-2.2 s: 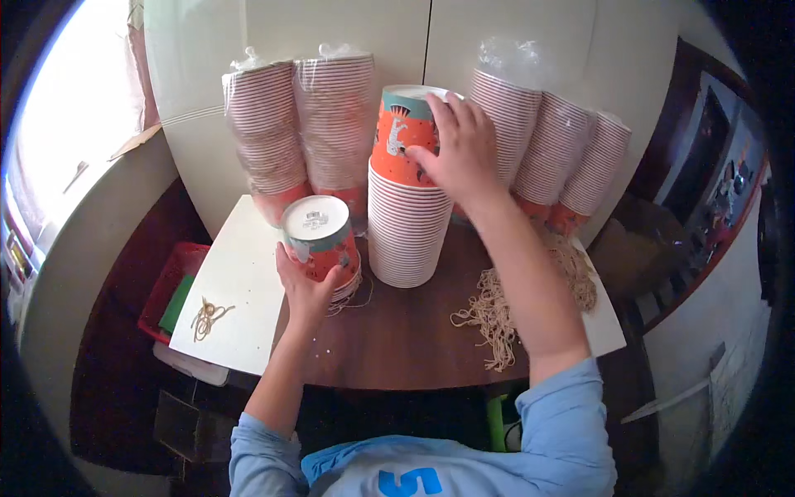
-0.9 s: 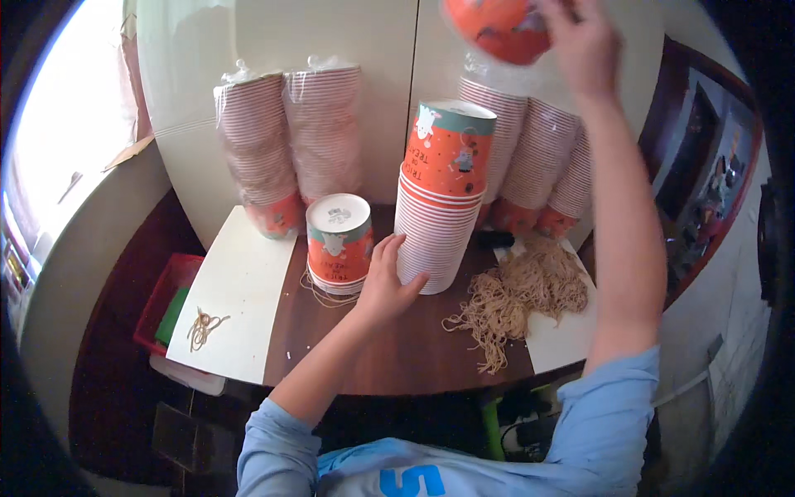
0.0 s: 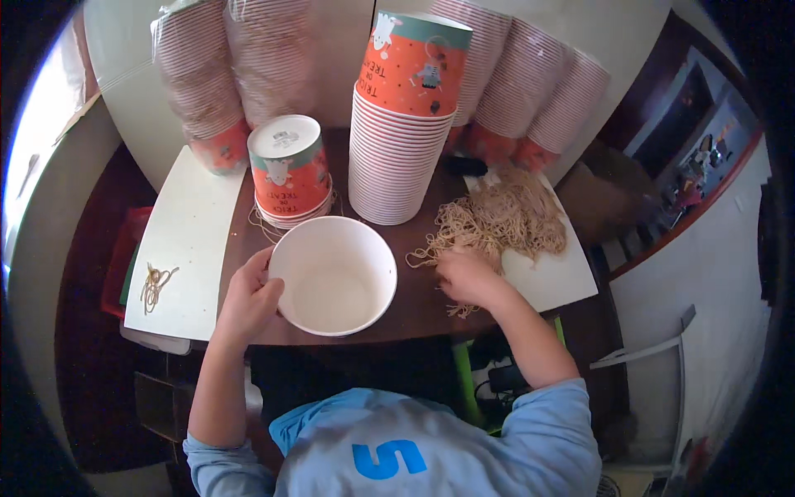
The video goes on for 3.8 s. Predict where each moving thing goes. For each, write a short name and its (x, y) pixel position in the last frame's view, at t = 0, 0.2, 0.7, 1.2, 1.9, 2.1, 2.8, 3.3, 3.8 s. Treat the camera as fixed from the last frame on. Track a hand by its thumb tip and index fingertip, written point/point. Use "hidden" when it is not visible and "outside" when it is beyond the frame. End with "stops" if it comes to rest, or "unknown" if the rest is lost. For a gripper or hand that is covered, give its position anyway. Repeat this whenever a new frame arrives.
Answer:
piece of twine: hidden hidden hidden hidden (536, 125) (566, 110) (426, 352) (407, 385) (365, 378)
left hand: (280, 282)/(284, 251) (274, 280)/(259, 241) (392, 362)/(393, 359) (314, 410)/(315, 413) (425, 357)/(426, 342) (434, 347)/(437, 328) (422, 378)/(434, 352) (339, 388)/(350, 404) (358, 380)/(368, 392)
right hand: (445, 281)/(444, 276) (444, 288)/(445, 282) (406, 357)/(400, 350) (478, 250)/(475, 247) (559, 100)/(541, 107) (582, 60)/(563, 62) (436, 333)/(430, 337) (466, 381)/(461, 362) (375, 379)/(375, 373)

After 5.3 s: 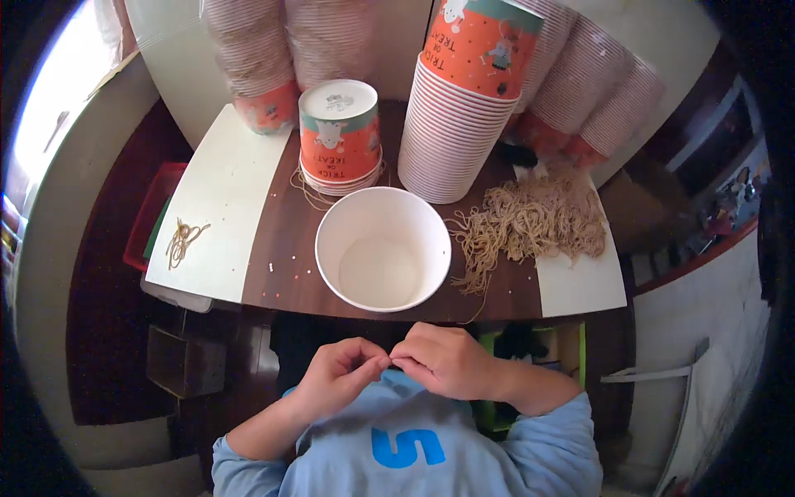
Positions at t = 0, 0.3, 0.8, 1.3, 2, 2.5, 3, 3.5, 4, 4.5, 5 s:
orange Halloween paper bucket: (383, 250) (383, 250) (383, 250) (376, 275) (373, 311) (374, 314) (376, 322) (378, 322) (414, 271) stops
piece of twine: (390, 359) (390, 361) (478, 314) (470, 311) hidden hidden hidden hidden (483, 300) (453, 225) (453, 222)
left hand: (384, 362)/(385, 362) (380, 370)/(381, 362) (354, 369)/(364, 358) (317, 256)/(315, 244) (321, 270)/(337, 253) (327, 268)/(348, 251) (342, 266)/(347, 268) (353, 268)/(344, 255) (351, 249)/(349, 246) (339, 239)/(345, 236) (343, 239)/(351, 235)
right hand: (401, 366)/(401, 357) (401, 365)/(401, 360) (394, 368)/(395, 368) (412, 234)/(416, 230) (425, 283)/(430, 281) (427, 283)/(432, 281) (428, 287)/(433, 285) (427, 286)/(430, 282) (421, 226)/(424, 223) (370, 237)/(374, 239) (368, 235)/(372, 240)

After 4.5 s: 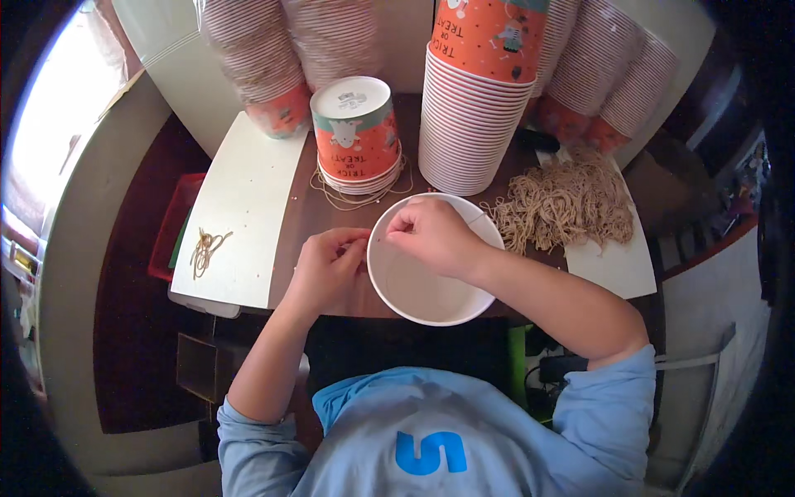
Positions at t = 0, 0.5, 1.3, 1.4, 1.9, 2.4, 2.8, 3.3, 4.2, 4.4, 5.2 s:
orange Halloween paper bucket: (434, 267) (434, 268) (436, 256) (436, 254) (431, 243) (412, 208) (411, 208) (413, 208) (406, 200) (387, 198) (380, 201)
piece of twine: (477, 219) (477, 216) (441, 270) (436, 278) (406, 320) (385, 269) (390, 276) (386, 276) (378, 261) (371, 259) (372, 268)
left hand: (362, 240)/(368, 237) (365, 240)/(373, 235) (366, 249)/(365, 240) (368, 249)/(365, 245) (332, 293)/(343, 303) (381, 299)/(382, 303) (385, 309)/(384, 303) (373, 283)/(369, 259) (375, 276)/(371, 273) (369, 274)/(371, 279) (375, 284)/(363, 270)
right hand: (393, 237)/(397, 238) (390, 234)/(395, 239) (381, 242)/(385, 244) (381, 245)/(382, 241) (428, 365)/(422, 353) (402, 300)/(408, 294) (395, 298)/(397, 294) (391, 303)/(392, 294) (391, 267)/(391, 260) (376, 266)/(372, 265) (387, 264)/(377, 266)

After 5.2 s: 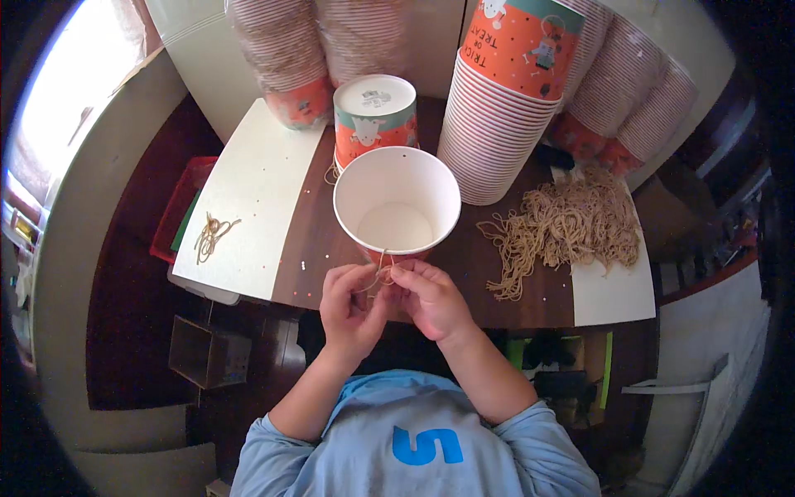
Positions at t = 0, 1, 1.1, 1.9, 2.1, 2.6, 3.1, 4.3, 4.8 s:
orange Halloween paper bucket: (396, 204) (382, 207) (381, 207) (382, 207) (379, 209) (383, 212) (434, 241) (432, 235) (434, 235)
piece of twine: (383, 271) (388, 273) (387, 273) (391, 276) (377, 290) (405, 319) (350, 284) (424, 291) (406, 288)
left hand: (384, 287)/(374, 272) (370, 271)/(372, 264) (371, 271)/(372, 264) (375, 282)/(381, 276) (372, 312)/(377, 306) (400, 387)/(408, 386) (218, 298)/(224, 310) (396, 291)/(403, 311) (396, 286)/(409, 306)
right hand: (398, 268)/(388, 268) (407, 275)/(412, 260) (406, 278)/(411, 261) (413, 269)/(416, 262) (411, 285)/(411, 265) (409, 264)/(406, 255) (499, 277)/(495, 265) (428, 275)/(430, 246) (416, 295)/(418, 287)

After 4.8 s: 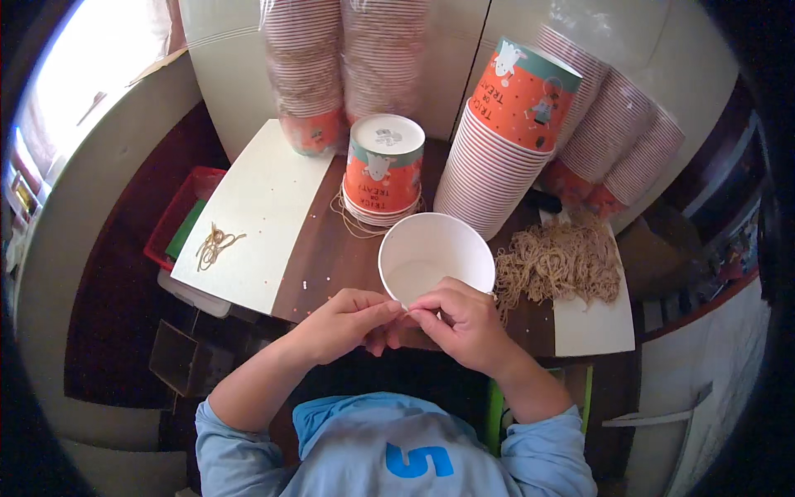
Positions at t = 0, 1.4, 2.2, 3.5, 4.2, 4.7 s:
piece of twine: (407, 309) (447, 293) (446, 293) (390, 300) (389, 305) (399, 313)
left hand: (399, 307)/(408, 326) (379, 237)/(384, 232) (381, 241)/(391, 233) (398, 307)/(406, 300) (391, 314)/(395, 314) (395, 318)/(395, 318)
right hand: (417, 316)/(419, 308) (404, 240)/(407, 241) (399, 238)/(400, 238) (394, 296)/(387, 291) (420, 330)/(419, 316) (427, 331)/(428, 321)

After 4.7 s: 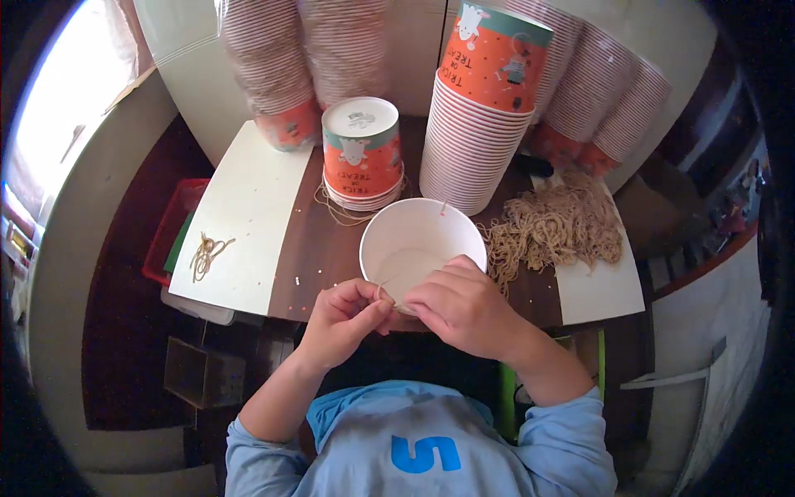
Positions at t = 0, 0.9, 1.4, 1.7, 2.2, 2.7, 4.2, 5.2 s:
orange Halloween paper bucket: (421, 252) (371, 248) (344, 255) (345, 255) (346, 257) (339, 251) stops
piece of twine: (388, 298) (373, 310) (364, 316) (366, 321) (366, 318) (355, 314) stops
left hand: (385, 305)/(386, 304) (371, 321)/(367, 317) (362, 328)/(354, 325) (363, 328)/(358, 320) (365, 328)/(360, 322) (355, 330)/(354, 323) (354, 324)/(349, 319) (357, 324)/(353, 315)
right hand: (419, 314)/(418, 303) (391, 322)/(381, 310) (384, 311)/(372, 312) (382, 313)/(370, 315) (383, 316)/(373, 314) (383, 302)/(362, 306) (375, 317)/(375, 312) (368, 317)/(360, 315)

